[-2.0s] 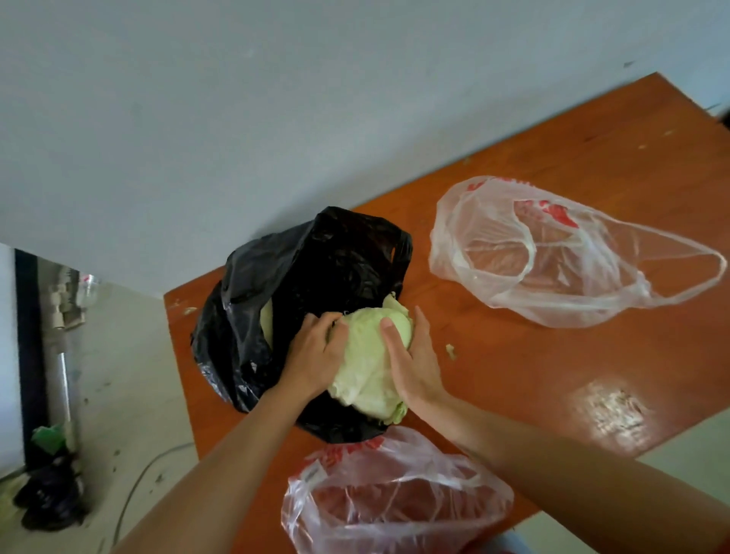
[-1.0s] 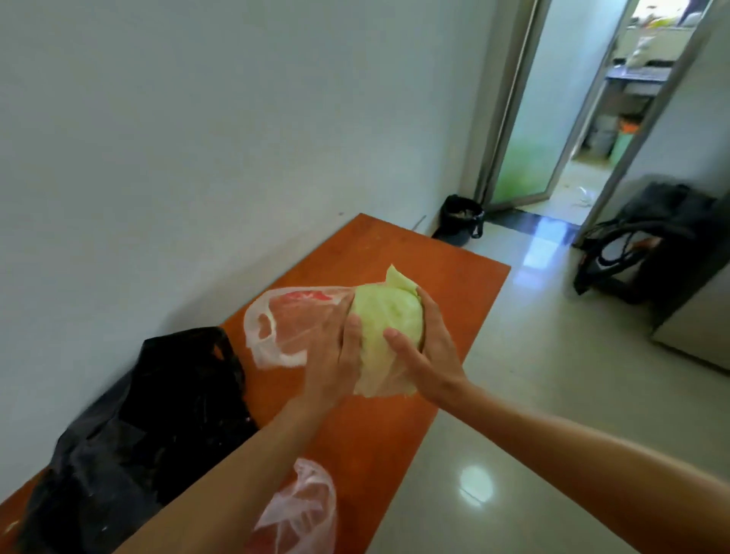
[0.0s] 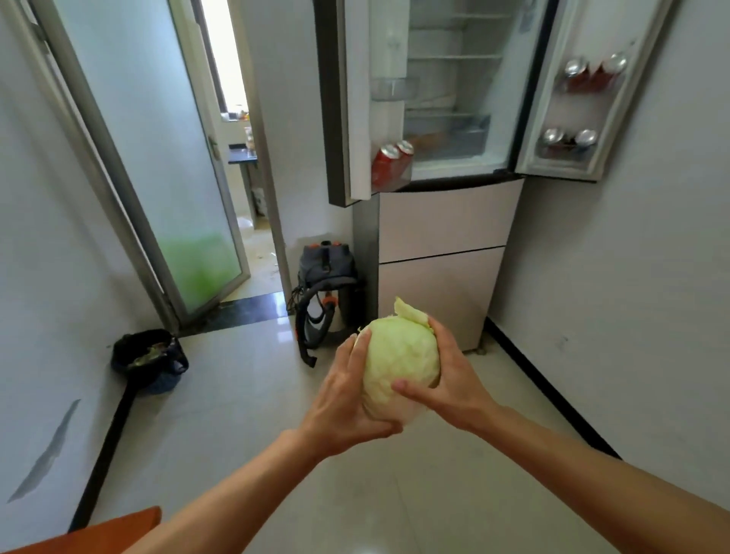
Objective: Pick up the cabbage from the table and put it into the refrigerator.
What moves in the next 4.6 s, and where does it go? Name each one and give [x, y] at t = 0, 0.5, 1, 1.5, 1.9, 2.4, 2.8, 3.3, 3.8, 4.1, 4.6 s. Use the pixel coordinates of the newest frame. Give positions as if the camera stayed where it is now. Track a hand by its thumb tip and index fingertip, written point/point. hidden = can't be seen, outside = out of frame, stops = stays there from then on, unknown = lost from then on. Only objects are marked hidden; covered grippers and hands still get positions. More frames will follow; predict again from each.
green cabbage: [399, 362] [494, 236] [511, 161] [498, 98] [478, 82] [460, 84] [452, 89] [449, 87] [450, 87] [450, 84] [466, 83]
left hand: [404, 427]/[370, 328] [486, 279]/[474, 221] [503, 198]/[493, 154] [491, 129]/[483, 89] [466, 103]/[466, 70] [452, 93]/[448, 74] [447, 94]/[438, 82] [445, 83]/[436, 84] [443, 84]/[435, 87] [433, 94]/[428, 99] [434, 108]/[430, 109]
right hand: [392, 385]/[421, 311] [486, 249]/[508, 215] [504, 174]/[519, 145] [491, 107]/[508, 80] [472, 83]/[490, 69] [458, 69]/[467, 69] [445, 73]/[452, 74] [450, 70]/[455, 78] [452, 79]/[456, 75] [454, 89]/[456, 84] [452, 101]/[451, 99]

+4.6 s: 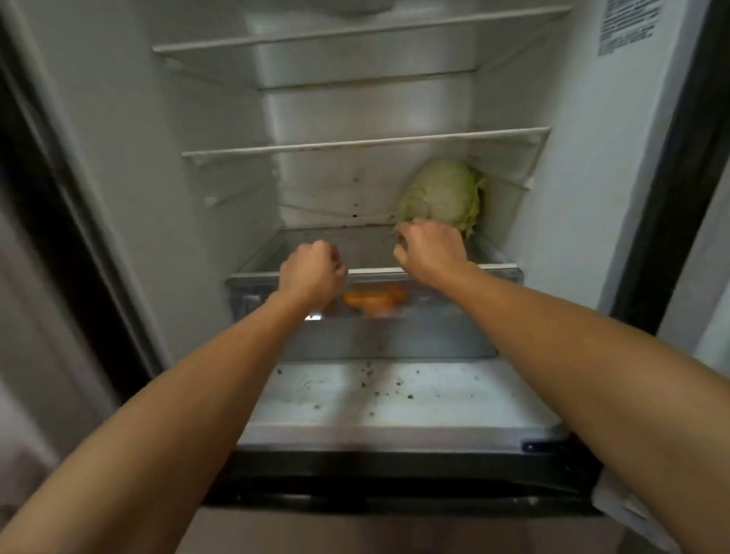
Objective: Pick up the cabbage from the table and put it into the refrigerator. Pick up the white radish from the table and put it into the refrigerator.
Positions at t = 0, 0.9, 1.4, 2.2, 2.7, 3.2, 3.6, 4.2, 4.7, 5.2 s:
right hand: [399, 244]/[405, 234] outside unknown

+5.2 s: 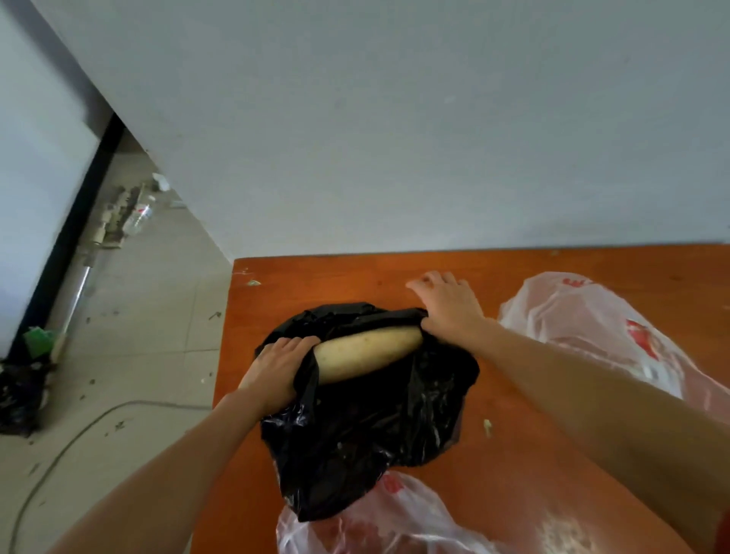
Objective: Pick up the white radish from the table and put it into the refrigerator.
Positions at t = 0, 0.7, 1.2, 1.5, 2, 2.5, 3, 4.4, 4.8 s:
white radish: [367, 352] [342, 362] [346, 352] [342, 336] [453, 237] outside hidden hidden hidden
black plastic bag: [365, 409] [341, 399] [347, 414] [383, 417] [383, 417] [383, 417] hidden hidden hidden
left hand: [306, 376]/[321, 335] [232, 393]/[244, 361] [258, 400]/[263, 362] [256, 405]/[267, 375] [327, 359]/[343, 333] outside outside unknown
right hand: [427, 318]/[410, 284] [374, 380]/[354, 337] [345, 384]/[340, 328] [346, 368]/[343, 312] [451, 294]/[464, 198] outside unknown

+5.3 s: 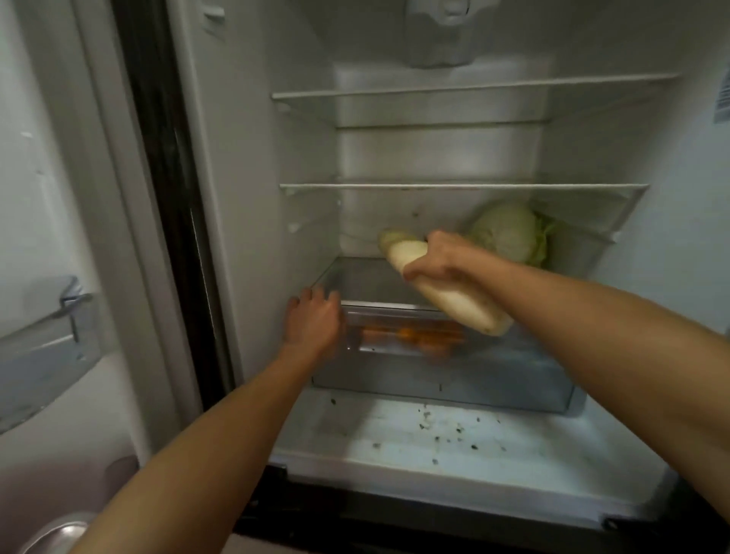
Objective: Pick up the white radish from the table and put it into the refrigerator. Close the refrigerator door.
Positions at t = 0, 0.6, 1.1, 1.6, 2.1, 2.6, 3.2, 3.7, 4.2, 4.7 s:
white radish: [445, 283] [369, 266] [368, 263] [361, 272] [361, 272] [361, 272] [361, 272] hidden hidden hidden
left refrigerator door: [57, 297] [57, 297] [57, 297] [57, 297] [57, 297] [57, 297] outside [203, 336] [221, 283] [276, 257]
left hand: [338, 309]/[328, 301] [335, 293]/[328, 305] [334, 295]/[327, 310] [338, 378]/[332, 360] outside outside outside outside [194, 553]/[193, 471] [294, 409]/[289, 353]
right hand: [401, 275]/[425, 255] [344, 243]/[364, 242] [364, 248]/[381, 256] [428, 338]/[435, 340] [351, 514]/[361, 492] outside outside outside outside/[363, 541] [362, 432]/[365, 370]

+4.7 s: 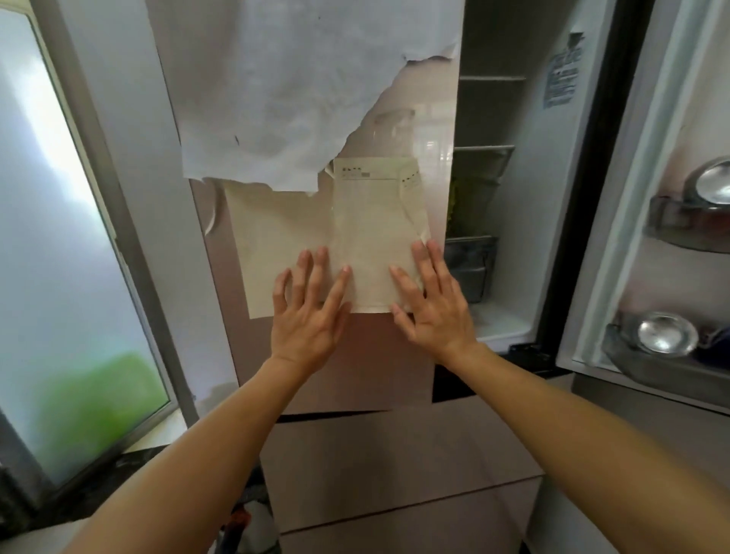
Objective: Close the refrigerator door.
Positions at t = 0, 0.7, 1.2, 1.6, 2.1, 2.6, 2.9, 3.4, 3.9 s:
left refrigerator door: [319, 200] [309, 207] [341, 190] stops
right refrigerator door: [662, 206] [662, 206] [662, 206] [662, 206] [720, 205] outside [664, 208] [532, 195] [501, 205]
left hand: [346, 300]/[342, 261] [345, 299]/[346, 266] [572, 400]/[571, 380] outside outside [635, 425]/[620, 355] [582, 425]/[574, 373] [542, 298]/[506, 256] [459, 282]/[449, 246]
right hand: [392, 303]/[394, 262] [401, 302]/[401, 264] [675, 371]/[674, 362] outside outside outside outside/[727, 404] [567, 342]/[556, 312] [499, 322]/[489, 294]

